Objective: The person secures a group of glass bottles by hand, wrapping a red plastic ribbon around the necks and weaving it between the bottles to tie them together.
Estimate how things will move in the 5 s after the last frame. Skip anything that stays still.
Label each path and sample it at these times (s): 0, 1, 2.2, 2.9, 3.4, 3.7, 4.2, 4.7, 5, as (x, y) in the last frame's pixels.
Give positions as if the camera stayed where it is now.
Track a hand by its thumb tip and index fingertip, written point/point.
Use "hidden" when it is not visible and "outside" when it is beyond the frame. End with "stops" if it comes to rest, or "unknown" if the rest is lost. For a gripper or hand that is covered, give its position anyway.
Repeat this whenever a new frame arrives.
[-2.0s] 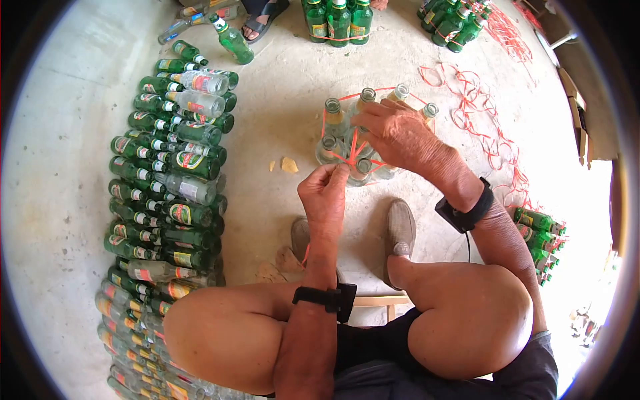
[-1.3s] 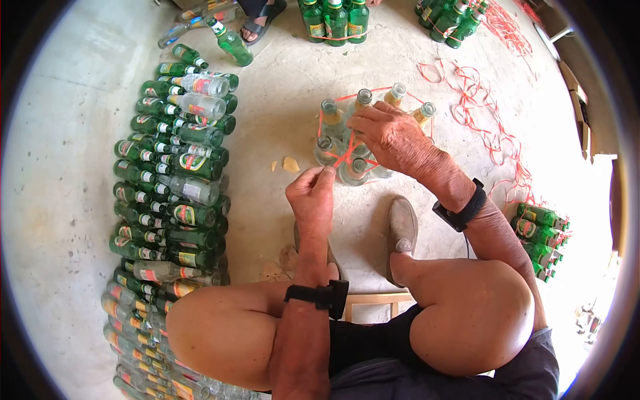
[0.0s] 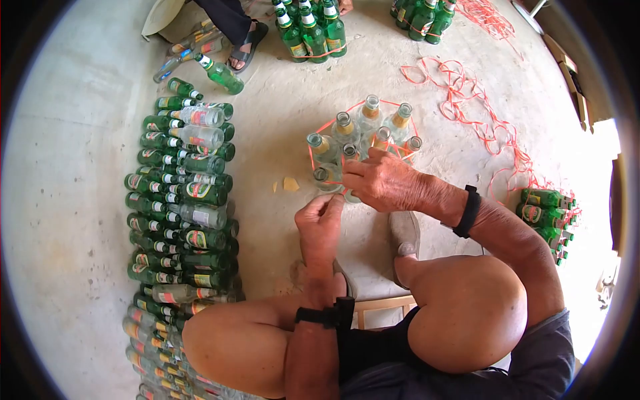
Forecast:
bundle of clear glass bottles: (360, 145) (374, 150) (379, 151) (377, 151) (379, 149) (377, 147) (375, 147) (373, 149) (371, 150)
red plastic ribbon: (342, 193) (383, 195) (377, 195) (386, 194) (384, 186) (378, 184) (375, 183) (372, 187) (370, 189)
left hand: (340, 199)/(340, 197) (381, 205)/(381, 209) (372, 214)/(371, 213) (385, 215)/(383, 216) (372, 187)/(371, 188) (361, 179)/(359, 182) (356, 181)/(353, 184) (349, 197)/(349, 193) (347, 201)/(346, 198)
right hand: (360, 191)/(354, 183) (400, 191)/(397, 188) (404, 193)/(395, 185) (405, 192)/(395, 185) (406, 191)/(396, 186) (407, 192)/(395, 186) (404, 190)/(392, 181) stops

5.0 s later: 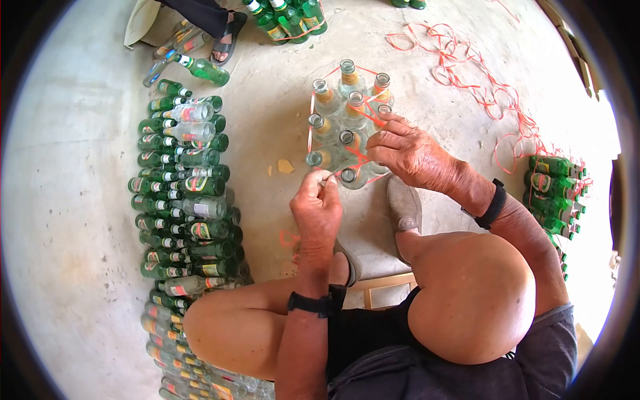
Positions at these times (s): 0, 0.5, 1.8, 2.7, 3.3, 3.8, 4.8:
bundle of clear glass bottles: (349, 124) (341, 131) (330, 140) (335, 129) (354, 113) (337, 118) (318, 120)
red plastic ribbon: (354, 164) (341, 174) (339, 176) (341, 177) (336, 174) (334, 168) (331, 171)
left hand: (331, 179)/(330, 176) (334, 182)/(334, 178) (337, 181)/(337, 179) (338, 180)/(338, 178) (335, 177)/(335, 175) (336, 169)/(335, 175) (333, 164)/(338, 173)
right hand: (387, 161)/(375, 156) (384, 162)/(376, 159) (379, 162)/(373, 157) (384, 171)/(367, 160) (353, 166)/(348, 168) (339, 171)/(338, 173) (340, 166)/(335, 163)

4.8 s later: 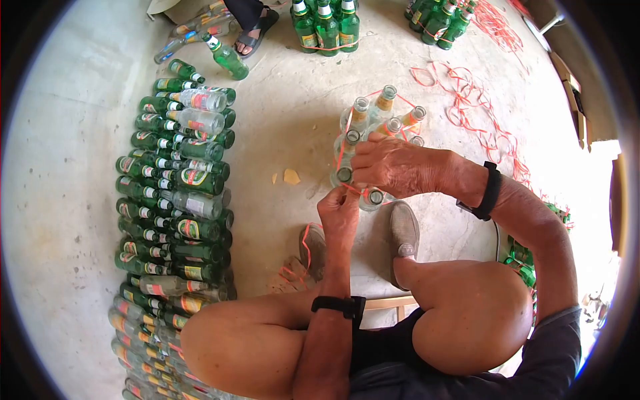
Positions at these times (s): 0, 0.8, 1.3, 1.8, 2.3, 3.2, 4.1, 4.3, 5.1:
bundle of clear glass bottles: (376, 138) (372, 149) (372, 149) (372, 149) (372, 149) (372, 149) (385, 150) (388, 150) (391, 144)
red plastic ribbon: (357, 190) (359, 191) (364, 191) (369, 179) (370, 178) (361, 191) (359, 190) (357, 189) (364, 189)
left hand: (358, 183)/(359, 193) (362, 185)/(363, 192) (354, 190)/(363, 190) (367, 183)/(367, 189) (365, 179)/(366, 189) (352, 198)/(353, 206) (347, 195)/(348, 199) stops
right hand: (372, 186)/(369, 183) (371, 184)/(378, 179) (381, 161)/(391, 157) (380, 155)/(387, 148) (376, 147)/(383, 147) (380, 145)/(376, 140) (387, 174)/(383, 154) (399, 187)/(402, 168) (407, 186)/(401, 180)

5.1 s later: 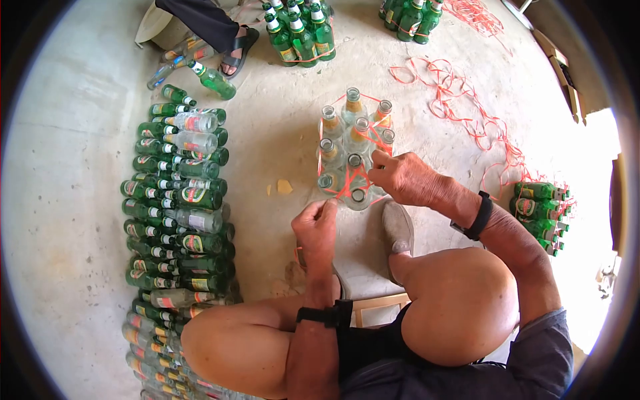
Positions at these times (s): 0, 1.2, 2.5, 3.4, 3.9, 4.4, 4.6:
bundle of clear glass bottles: (356, 146) (353, 146) (373, 139) (368, 134) stops
red plastic ribbon: (344, 191) (367, 193) (383, 174) (375, 172) (373, 173) (367, 178) (363, 181)
left hand: (332, 202)/(332, 204) (363, 207)/(363, 209) (380, 184)/(374, 190) (368, 167)/(364, 169) (363, 167)/(359, 168) (358, 170)/(354, 171) (349, 176)/(345, 176)
right hand: (386, 184)/(378, 179) (398, 156)/(399, 154) (401, 154)/(398, 153) (402, 157)/(403, 155) stops

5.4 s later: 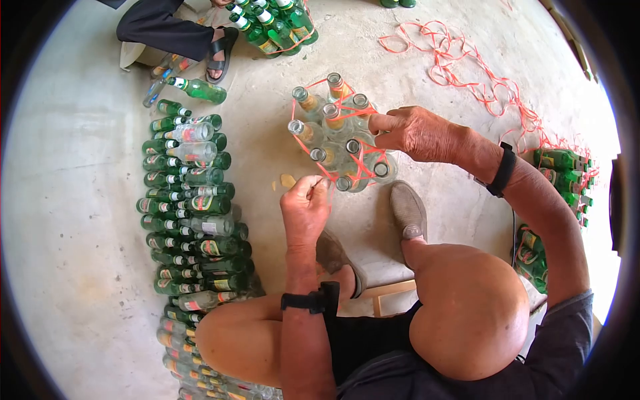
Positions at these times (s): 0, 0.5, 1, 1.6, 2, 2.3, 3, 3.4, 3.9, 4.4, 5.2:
left hand: (325, 181)/(324, 182) (325, 177)/(326, 177) (331, 172)/(333, 174) (339, 163)/(340, 175) (337, 164)/(338, 171) (336, 165)/(338, 171) (334, 166)/(339, 168) (331, 167)/(339, 169) (328, 174)/(336, 181) (332, 175)/(342, 169) (336, 170)/(342, 170)
right hand: (397, 143)/(393, 143) (385, 139)/(368, 132) (343, 172)/(340, 169) (338, 173)/(339, 169) (338, 174)/(340, 170) (334, 168)/(341, 163) (351, 158)/(353, 154) (354, 146)/(357, 144) (354, 138)/(357, 133) (355, 134)/(358, 135) (351, 132)/(353, 135)

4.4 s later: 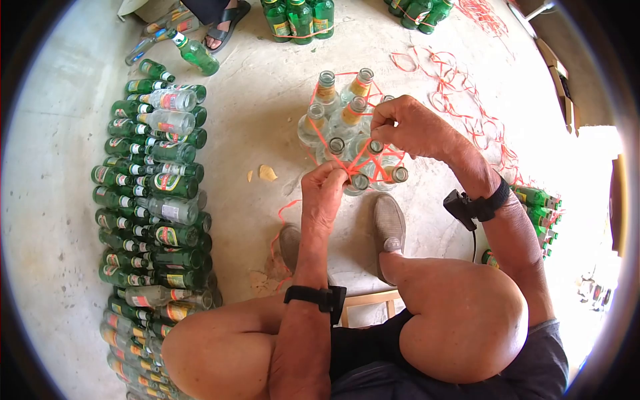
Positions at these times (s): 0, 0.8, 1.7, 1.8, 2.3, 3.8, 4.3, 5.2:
left hand: (342, 173)/(353, 169) (344, 169)/(351, 170) (333, 170)/(336, 173) (335, 170)/(335, 172) (331, 171)/(328, 173) (331, 175)/(330, 178) (325, 177)/(325, 178) (339, 182)/(337, 184)
right hand: (379, 136)/(381, 138) (377, 132)/(378, 136) (374, 130)/(371, 132) (375, 131)/(369, 127) (377, 158)/(367, 137) (359, 199)/(360, 174) (354, 195)/(363, 180) (375, 195)/(387, 178)

